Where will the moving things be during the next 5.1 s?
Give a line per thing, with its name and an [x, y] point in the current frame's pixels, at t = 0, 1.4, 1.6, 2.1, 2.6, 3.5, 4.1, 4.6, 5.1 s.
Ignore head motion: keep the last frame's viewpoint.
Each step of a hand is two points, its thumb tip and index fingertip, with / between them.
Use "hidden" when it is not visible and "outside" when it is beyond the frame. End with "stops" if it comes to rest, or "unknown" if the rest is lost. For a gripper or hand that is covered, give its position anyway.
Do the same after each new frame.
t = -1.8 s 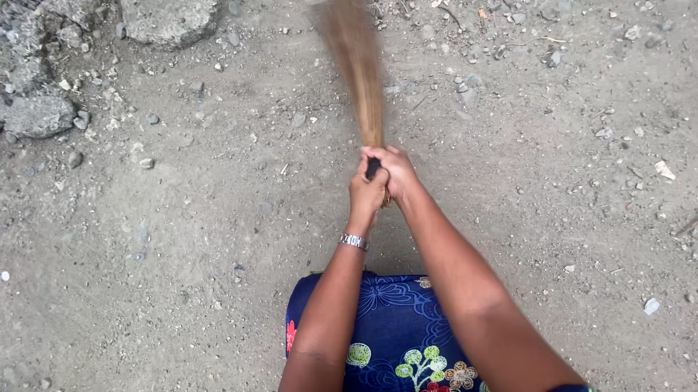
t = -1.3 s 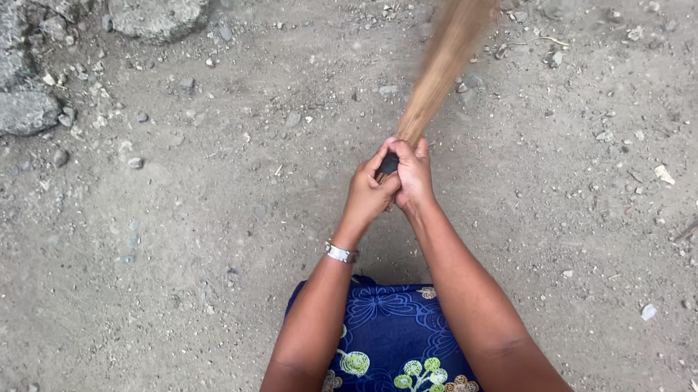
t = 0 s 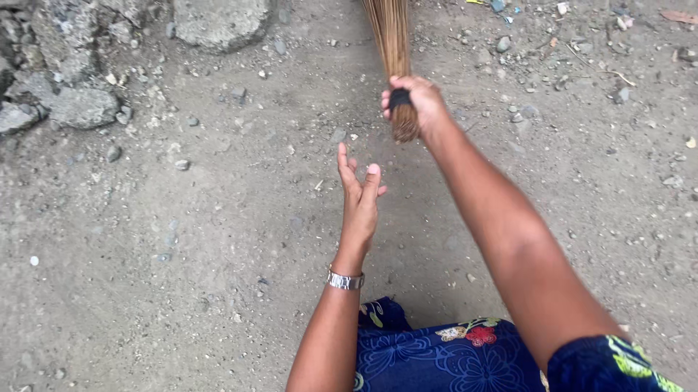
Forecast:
brown stick broom: [394, 49] [457, 110] [570, 125] [557, 132] [644, 183] [614, 132] [453, 10] [414, 15] [436, 19]
left hand: [372, 165]/[339, 145] [441, 201]/[437, 187] [458, 201]/[457, 182] [464, 191]/[451, 190] [546, 239]/[539, 216] [499, 215]/[497, 191] [426, 188]/[420, 168] [412, 193]/[405, 171] [387, 203]/[384, 186]
right hand: [394, 79]/[396, 81] [450, 146]/[446, 145] [505, 153]/[504, 151] [498, 168]/[493, 166] [571, 216]/[562, 214] [522, 196]/[544, 170] [439, 53]/[439, 53] [416, 44]/[427, 35] [443, 8]/[449, 5]

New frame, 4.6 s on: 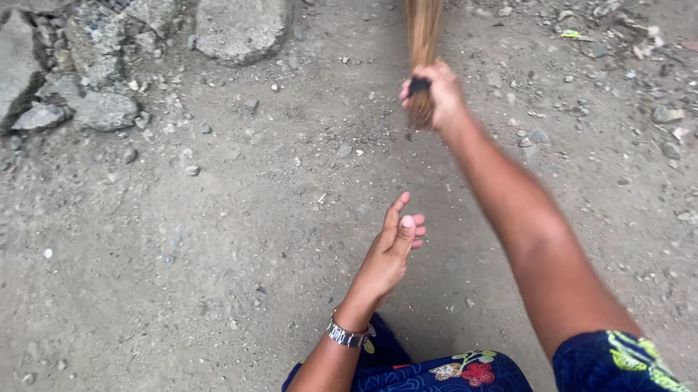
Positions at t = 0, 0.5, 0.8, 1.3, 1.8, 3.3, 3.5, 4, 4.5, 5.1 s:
brown stick broom: [423, 41] [446, 46] [478, 48] [466, 57] [526, 59] outside [628, 182] [665, 245] outside outside
left hand: [407, 218]/[404, 194] [381, 226]/[382, 208] [389, 227]/[404, 225] [379, 236]/[394, 234] [379, 245]/[395, 242] [535, 289]/[544, 278] [537, 291]/[541, 278] [540, 292]/[550, 282] [539, 289]/[544, 277] [660, 342]/[621, 279]
right hand: [423, 70]/[436, 61] [452, 36]/[459, 32] [452, 62]/[481, 53] [479, 38]/[479, 39] [497, 71]/[523, 71] [638, 274]/[664, 255] [640, 240]/[637, 220] [671, 314]/[670, 291] outside [663, 300]/[659, 279]

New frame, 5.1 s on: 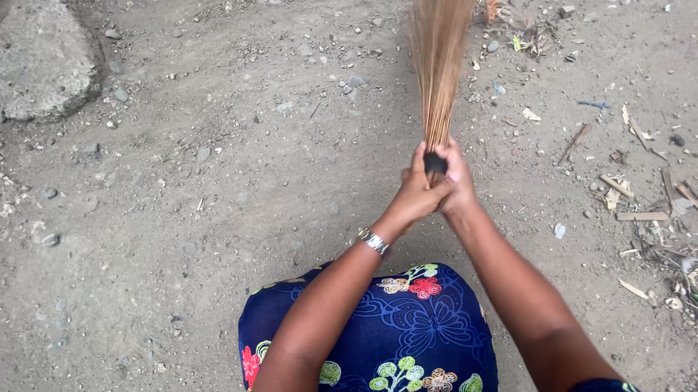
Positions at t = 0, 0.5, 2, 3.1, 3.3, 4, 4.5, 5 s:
brown stick broom: [438, 87] [430, 80] outside outside outside outside [357, 29] [392, 44]
left hand: [447, 172]/[420, 147] [441, 163]/[409, 130] [320, 78]/[309, 57] [289, 70]/[296, 51] [274, 62]/[270, 41] [280, 62]/[275, 33] [324, 93]/[325, 64] [365, 114]/[362, 86]
right hand: [443, 146]/[439, 135] [438, 130]/[423, 135] [311, 56]/[325, 41] [291, 50]/[325, 45] [262, 34]/[288, 22] [308, 50]/[310, 55] [338, 67]/[337, 76] [374, 83]/[374, 92]

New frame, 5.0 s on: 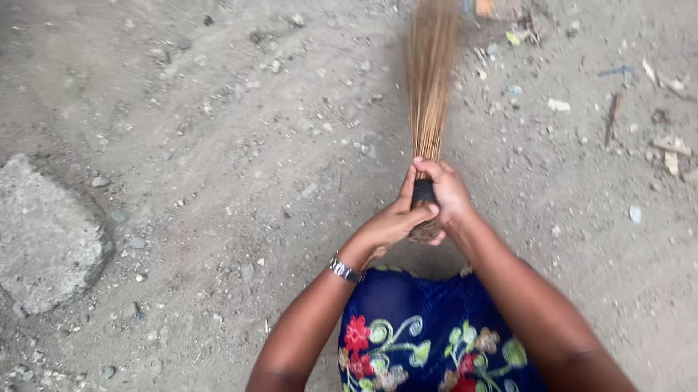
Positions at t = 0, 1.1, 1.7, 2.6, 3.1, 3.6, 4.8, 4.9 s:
brown stick broom: [429, 118] [566, 193] [614, 214] [253, 129] [211, 80] [224, 25] [267, 30] [260, 37]
left hand: [437, 208]/[408, 167] [641, 339]/[565, 266] [641, 340]/[581, 274] [342, 213]/[286, 197] [266, 144]/[223, 130] [256, 153]/[241, 136] [305, 158]/[290, 150] [303, 151]/[297, 146]
right hand: [421, 160]/[421, 167] [586, 256]/[575, 260] [616, 263]/[604, 268] [305, 207]/[306, 199] [252, 131]/[254, 132] [243, 49]/[247, 57] [257, 63]/[265, 44] [259, 75]/[265, 56]

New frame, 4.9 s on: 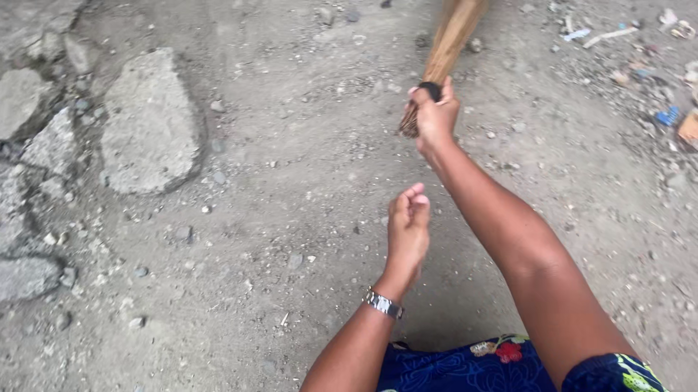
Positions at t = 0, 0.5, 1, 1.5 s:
brown stick broom: [444, 52] [519, 110] [615, 145] [688, 177]
left hand: [426, 197]/[420, 184] [435, 185]/[440, 176] [542, 228]/[532, 195] [606, 265]/[592, 221]
right hand: [419, 88]/[435, 71] [481, 159]/[490, 144] [541, 210]/[551, 200] [606, 244]/[614, 231]

